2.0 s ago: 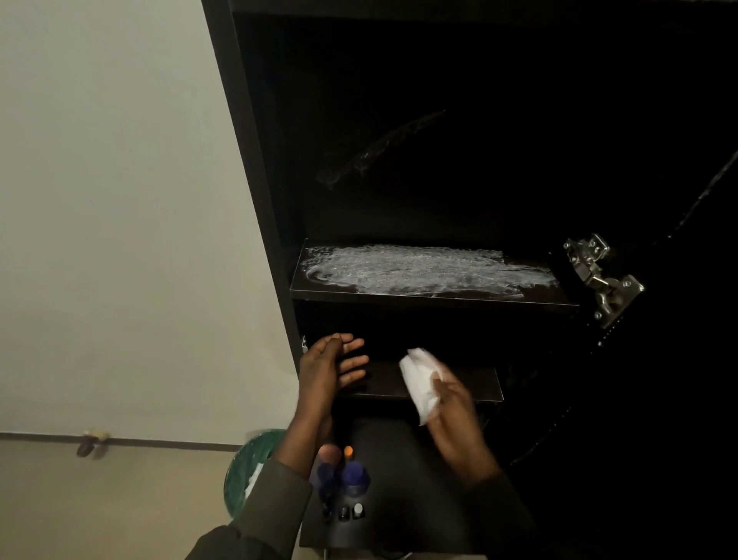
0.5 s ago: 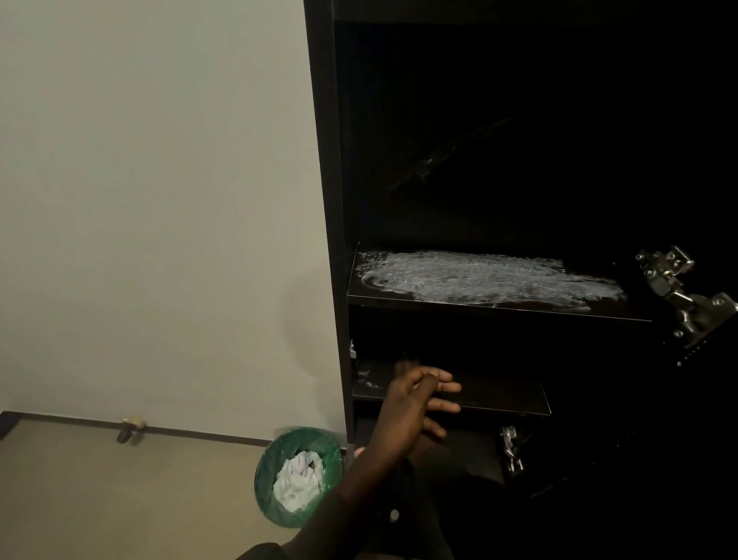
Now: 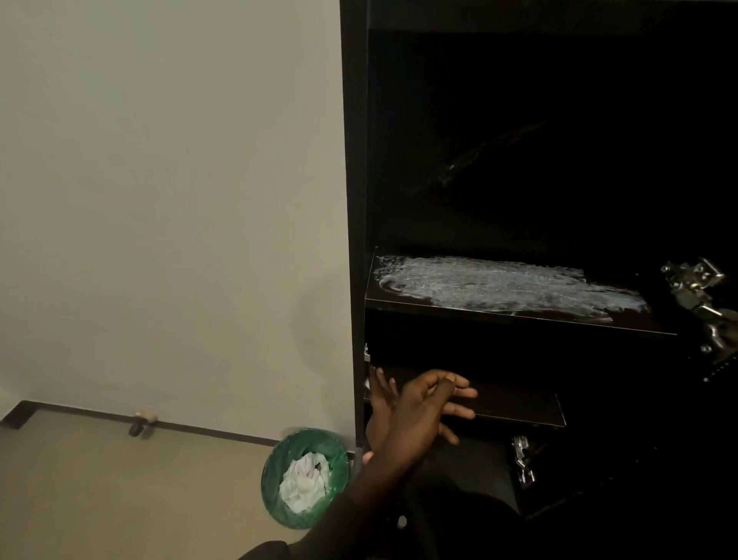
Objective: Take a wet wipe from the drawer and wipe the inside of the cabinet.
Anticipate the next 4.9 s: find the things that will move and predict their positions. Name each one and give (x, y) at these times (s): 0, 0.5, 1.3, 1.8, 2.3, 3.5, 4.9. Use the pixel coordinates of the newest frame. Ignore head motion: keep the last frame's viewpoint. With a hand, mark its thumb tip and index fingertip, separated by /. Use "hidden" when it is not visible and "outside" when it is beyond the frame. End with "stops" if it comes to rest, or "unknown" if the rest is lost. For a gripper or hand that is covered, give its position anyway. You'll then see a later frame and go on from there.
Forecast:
white wet wipe: hidden (477, 386) (425, 393) (383, 407) (552, 394) (656, 288) (462, 259)
left hand: (449, 376)/(465, 381) (406, 353)/(424, 354) (372, 307)/(348, 291) (367, 307)/(349, 293) (369, 307)/(350, 293) (370, 165)/(350, 127) (370, 167)/(338, 124)

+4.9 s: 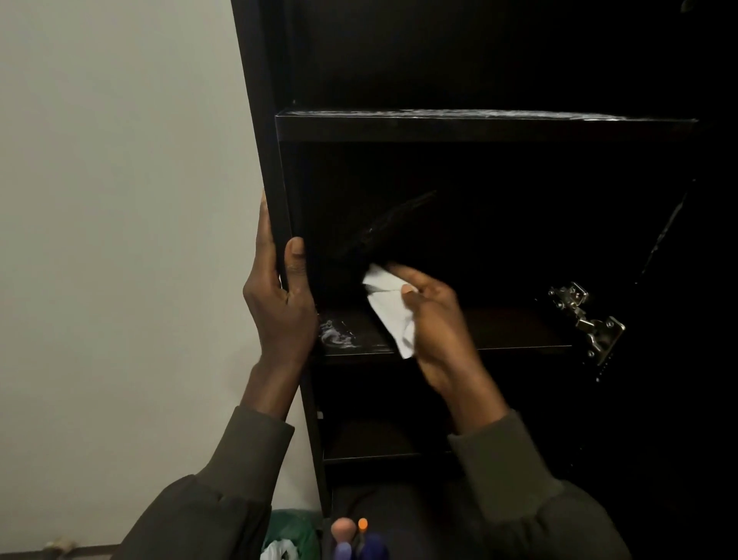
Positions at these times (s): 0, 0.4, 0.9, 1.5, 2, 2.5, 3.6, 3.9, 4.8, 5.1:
white wet wipe: (391, 307) (502, 308) (492, 305) hidden hidden (323, 323) (479, 307) (351, 311) (380, 338) (339, 374)
right hand: (406, 294)/(388, 269) (516, 297)/(505, 289) (502, 312)/(492, 297) (500, 319)/(507, 315) (472, 319)/(474, 309) (327, 324)/(314, 310) (489, 315)/(479, 294) (368, 327)/(353, 297) (387, 320)/(370, 309) (331, 344)/(316, 341)

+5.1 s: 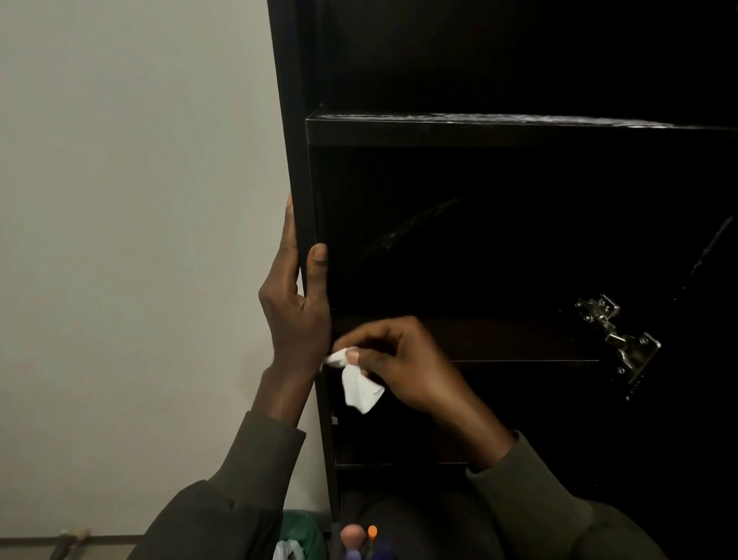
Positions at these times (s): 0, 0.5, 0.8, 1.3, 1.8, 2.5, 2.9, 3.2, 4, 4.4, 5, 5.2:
white wet wipe: (357, 382) (338, 329) (342, 331) (423, 307) (534, 214) (439, 207) (334, 244) (387, 224) (335, 219) (376, 249) (351, 278) (395, 229)
left hand: (319, 246)/(290, 208) (316, 244)/(287, 208) (316, 244)/(287, 209) (318, 242)/(286, 202) (303, 158)/(262, 107) (302, 163)/(261, 114) (299, 166)/(261, 112) (303, 166)/(264, 112) (305, 164)/(268, 101) (303, 166)/(264, 102) (300, 169)/(262, 106) (303, 167)/(267, 108)
right hand: (350, 351)/(335, 347) (357, 309)/(346, 310) (358, 318)/(338, 317) (423, 290)/(409, 284) (554, 224)/(560, 203) (452, 216)/(462, 200) (353, 262)/(347, 242) (400, 242)/(404, 219) (361, 248)/(346, 222) (392, 256)/(377, 236) (369, 275)/(358, 259) (411, 229)/(404, 204)

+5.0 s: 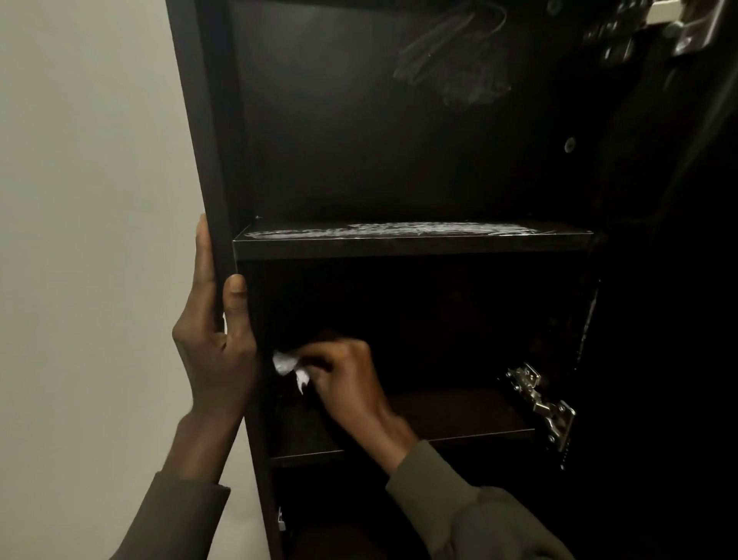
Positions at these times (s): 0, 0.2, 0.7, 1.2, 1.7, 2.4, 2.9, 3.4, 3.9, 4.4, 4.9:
white wet wipe: (291, 367) (323, 324) (566, 180) (325, 346) (279, 376) (251, 323) (535, 214) (527, 227) (392, 220) (464, 183) (520, 214)
left hand: (229, 278)/(195, 230) (233, 277)/(199, 230) (203, 160)/(158, 97) (212, 131)/(164, 77) (215, 134)/(168, 80) (212, 139)/(169, 86) (209, 137)/(164, 78) (213, 139)/(168, 76) (216, 139)/(171, 77) (218, 141)/(176, 80) (213, 140)/(168, 77)
right hand: (309, 363)/(298, 348) (338, 322)/(328, 302) (570, 167)/(575, 140) (329, 341)/(321, 331) (282, 373)/(286, 360) (257, 322)/(251, 297) (525, 190)/(523, 184) (537, 216)/(525, 197) (398, 212)/(397, 206) (464, 162)/(450, 157) (532, 201)/(509, 199)

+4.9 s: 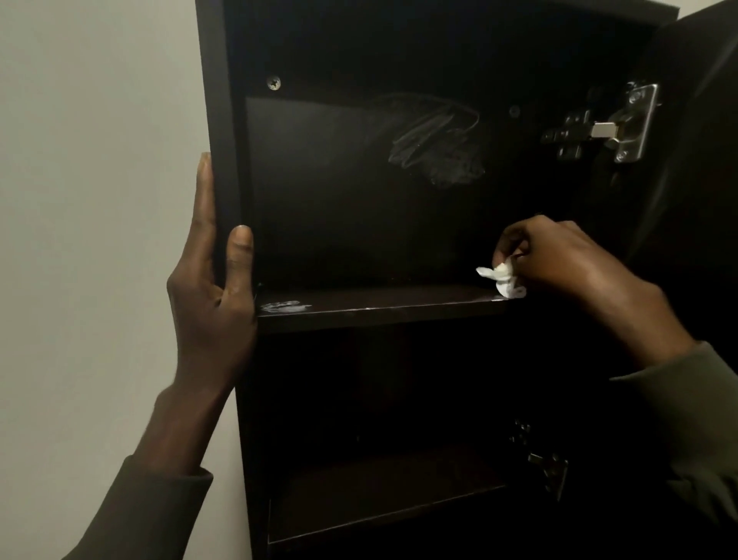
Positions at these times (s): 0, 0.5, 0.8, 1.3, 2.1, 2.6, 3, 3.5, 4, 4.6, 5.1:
white wet wipe: (503, 278) (488, 273) (483, 272) (409, 272) (397, 267) (264, 299) (319, 268) (286, 294) (539, 247) (502, 285) (384, 268)
right hand: (512, 267)/(493, 265) (484, 269)/(489, 254) (479, 269)/(492, 260) (406, 266)/(419, 250) (387, 261)/(394, 253) (258, 288)/(254, 279) (311, 261)/(301, 248) (280, 295)/(264, 288) (514, 237)/(514, 229) (520, 298)/(493, 267) (373, 247)/(360, 234)

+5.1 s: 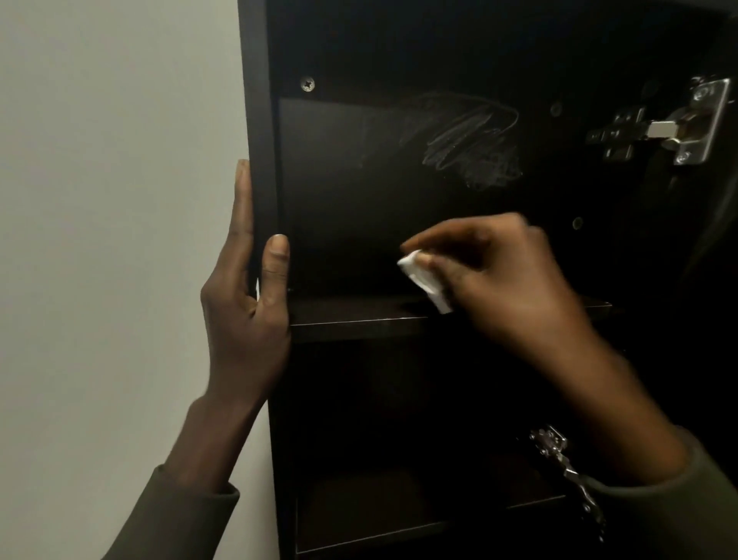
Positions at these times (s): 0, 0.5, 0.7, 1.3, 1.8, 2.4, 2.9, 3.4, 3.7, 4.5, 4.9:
white wet wipe: (424, 279) (477, 278) (343, 283) (437, 174) (532, 169) (402, 167) (511, 141) (421, 133) (287, 157) (373, 101) (418, 71)
left hand: (277, 234)/(238, 175) (278, 235)/(238, 177) (275, 236)/(237, 176) (282, 202)/(231, 128) (270, 72)/outside (266, 74)/outside stops
right hand: (413, 257)/(400, 243) (472, 280)/(488, 265) (331, 283)/(346, 262) (452, 168)/(441, 143) (549, 150)/(548, 154) (412, 161)/(406, 148) (525, 122)/(528, 116) (432, 133)/(429, 106) (300, 142)/(288, 128) unknown

